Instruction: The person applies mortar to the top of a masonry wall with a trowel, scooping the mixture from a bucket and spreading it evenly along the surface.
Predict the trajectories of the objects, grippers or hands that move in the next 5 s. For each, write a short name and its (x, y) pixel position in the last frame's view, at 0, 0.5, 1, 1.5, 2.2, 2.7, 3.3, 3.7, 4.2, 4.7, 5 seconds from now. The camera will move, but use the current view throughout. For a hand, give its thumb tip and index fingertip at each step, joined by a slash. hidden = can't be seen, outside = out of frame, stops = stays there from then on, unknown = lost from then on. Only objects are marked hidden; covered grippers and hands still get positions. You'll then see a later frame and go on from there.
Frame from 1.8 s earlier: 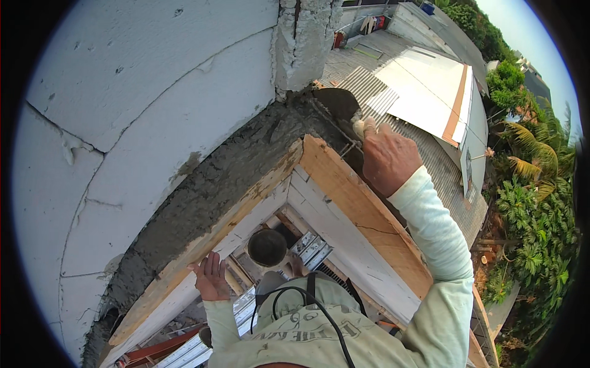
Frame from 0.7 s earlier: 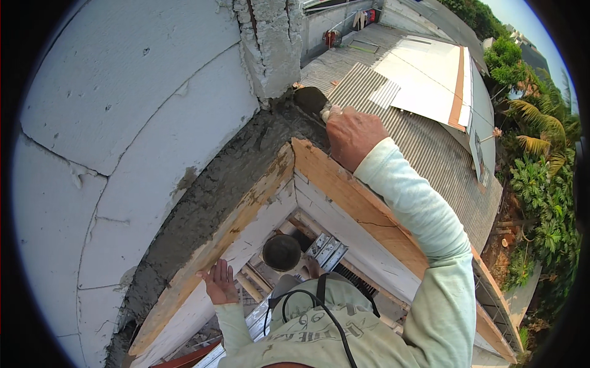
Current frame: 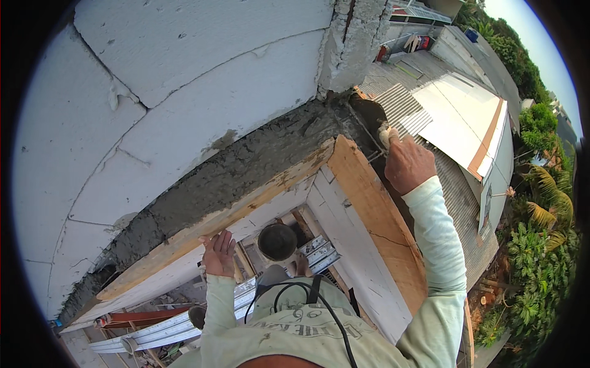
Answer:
mortar trowel with wooden handle: (374, 121) (382, 123) (365, 137) (312, 166) (242, 200) (278, 155) (344, 127) (338, 206) (321, 241) (311, 269) (308, 273)
left hand: (201, 233)/(218, 230) (204, 232)/(222, 229) (204, 232)/(222, 229) (205, 232)/(223, 228) (212, 226)/(230, 223) (209, 231)/(224, 228) (206, 237)/(223, 232) (204, 234)/(224, 231) (248, 252)/(246, 259) (259, 253)/(253, 259) (260, 249)/(258, 254)
right hand: (399, 151)/(399, 130) (406, 151)/(404, 128) (395, 187)/(396, 159) (345, 205)/(344, 177) (266, 236)/(268, 214) (309, 211)/(318, 180) (347, 183)/(360, 158) (332, 244)/(344, 229) (312, 264)/(321, 258) (295, 282)/(303, 281) (293, 288)/(301, 286)

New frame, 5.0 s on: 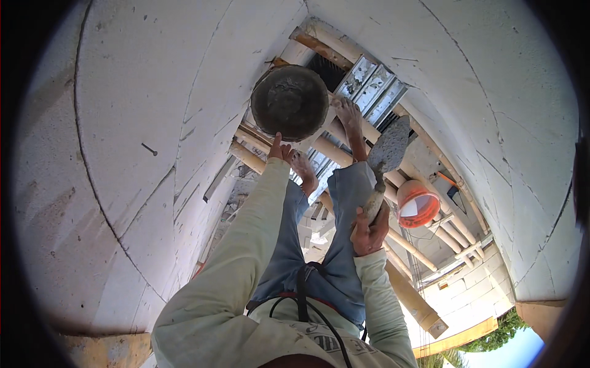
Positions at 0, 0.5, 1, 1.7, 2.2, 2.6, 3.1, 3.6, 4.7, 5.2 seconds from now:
mortar trowel with wooden handle: (384, 163) (393, 165) (393, 159) (331, 213) (304, 271) outside hidden hidden (332, 261) hidden
dark mortar bucket: (289, 103) (297, 97) (298, 123) outside hidden hidden hidden hidden hidden hidden
left hand: (284, 130)/(286, 135) (293, 120)/(290, 119) (289, 147)/(282, 142) (265, 273)/(254, 243) (236, 335)/(207, 295) (242, 322)/(211, 276) (247, 291)/(220, 257) (254, 285)/(238, 254) outside/(128, 347) outside/(134, 316)
right hand: (364, 208)/(377, 194) (367, 208)/(380, 197) (370, 199)/(385, 188) (371, 226)/(377, 211) (356, 306)/(356, 274) outside unknown

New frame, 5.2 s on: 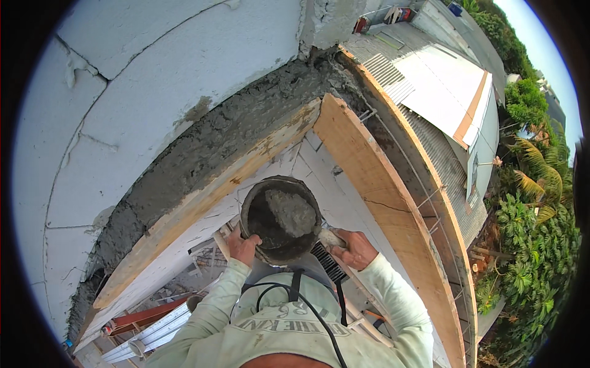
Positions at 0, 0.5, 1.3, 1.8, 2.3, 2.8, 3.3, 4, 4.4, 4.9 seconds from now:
mortar trowel with wooden handle: (307, 224) (399, 106) (366, 82) (359, 94) (361, 96) (391, 96) (323, 226) (282, 245) (291, 240) (315, 228)
dark mortar bucket: (280, 220) (279, 227) (271, 229) (270, 232) (276, 227) (279, 229) (286, 224) (279, 230) (286, 226) (283, 225)
left hand: (258, 238)/(253, 217) (259, 244)/(254, 224) (252, 246)/(248, 230) (252, 248)/(249, 235) (256, 244)/(253, 232) (260, 245)/(256, 230) (266, 242)/(260, 221) (257, 247)/(253, 225) stops
right hand: (332, 247)/(332, 235) (420, 151)/(425, 130) (390, 123)/(397, 98) (388, 134)/(389, 106) (397, 141)/(396, 111) (414, 156)/(420, 123) (338, 244)/(338, 231) (298, 256)/(294, 243) (310, 252)/(305, 236) (346, 253)/(344, 233)

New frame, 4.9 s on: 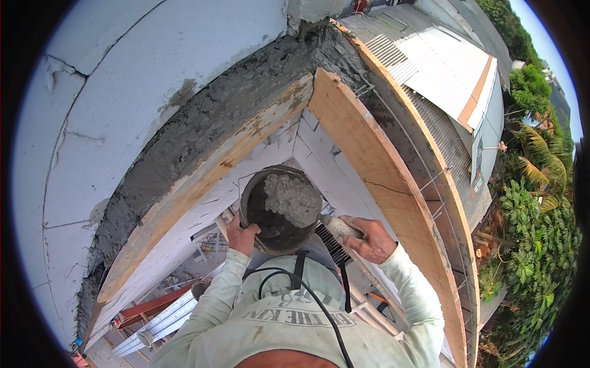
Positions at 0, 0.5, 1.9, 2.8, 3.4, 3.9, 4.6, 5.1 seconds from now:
mortar trowel with wooden handle: (312, 212) (412, 110) (299, 206) (286, 222) (396, 151) (405, 67) (380, 92) (316, 201)
right hand: (344, 238)/(342, 217) (438, 168)/(448, 135) (320, 223)/(318, 205) (303, 235)/(298, 217) (417, 209)/(424, 181) (431, 132)/(442, 99) (411, 143)/(414, 113) (332, 229)/(336, 209)

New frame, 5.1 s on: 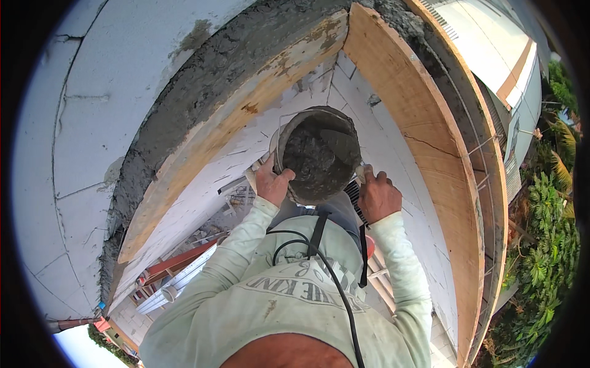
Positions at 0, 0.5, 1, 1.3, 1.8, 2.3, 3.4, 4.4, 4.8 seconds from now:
mortar trowel with wooden handle: (350, 155) (332, 159) (334, 151) (302, 171) (324, 170) (324, 173) (373, 136) (440, 48) (469, 19)
dark mortar bucket: (317, 155) (314, 156) (311, 152) (312, 149) (315, 156) (305, 164) (307, 160) (287, 161) (286, 163)
left hand: (289, 172)/(287, 149) (287, 174)/(286, 151) (283, 171)/(282, 148) (282, 167)/(281, 144) (287, 173)/(285, 149) (279, 178)/(278, 153) (282, 179)/(277, 155) (263, 184)/(258, 161) (261, 183)/(256, 162)
right hand: (366, 187)/(371, 164) (339, 175)/(343, 159) (346, 165)/(350, 154) (326, 185)/(325, 168) (345, 182)/(345, 171) (339, 184)/(340, 175) (409, 185)/(415, 157) (483, 94)/(480, 62) (508, 90)/(506, 58)

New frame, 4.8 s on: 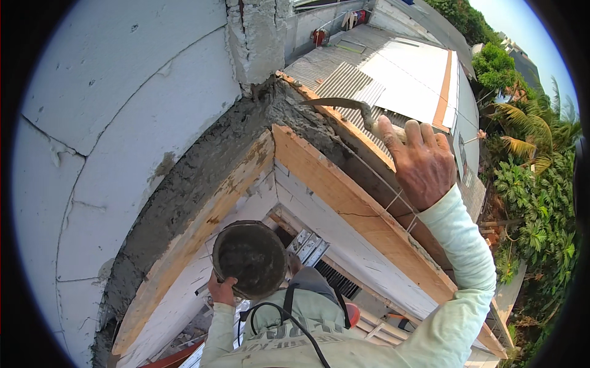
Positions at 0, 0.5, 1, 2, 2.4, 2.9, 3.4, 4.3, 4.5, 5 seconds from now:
mortar trowel with wooden handle: (355, 106) (373, 118) (375, 139) (311, 224) (284, 238) (283, 252) (309, 259) (301, 253) (299, 250) (298, 245)
dark mortar bucket: (250, 259) (246, 259) (252, 259) (268, 237) (272, 239) (273, 243) (275, 247) (272, 252) (283, 248) (279, 246)
left hand: (233, 279)/(225, 262) (231, 281)/(223, 265) (235, 280)/(228, 264) (251, 255)/(240, 238) (251, 257)/(244, 237) (249, 256)/(247, 237) (253, 249)/(256, 229) (248, 248)/(253, 232) (260, 247)/(262, 225) (257, 250)/(260, 225)
right hand: (399, 146)/(390, 122) (414, 150)/(404, 128) (419, 159)/(409, 140) (356, 256)/(347, 228) (301, 247)/(298, 233) (292, 263)/(293, 253) (309, 270)/(317, 259) (303, 263)/(308, 258) (303, 262)/(308, 250) (305, 252)/(307, 249)

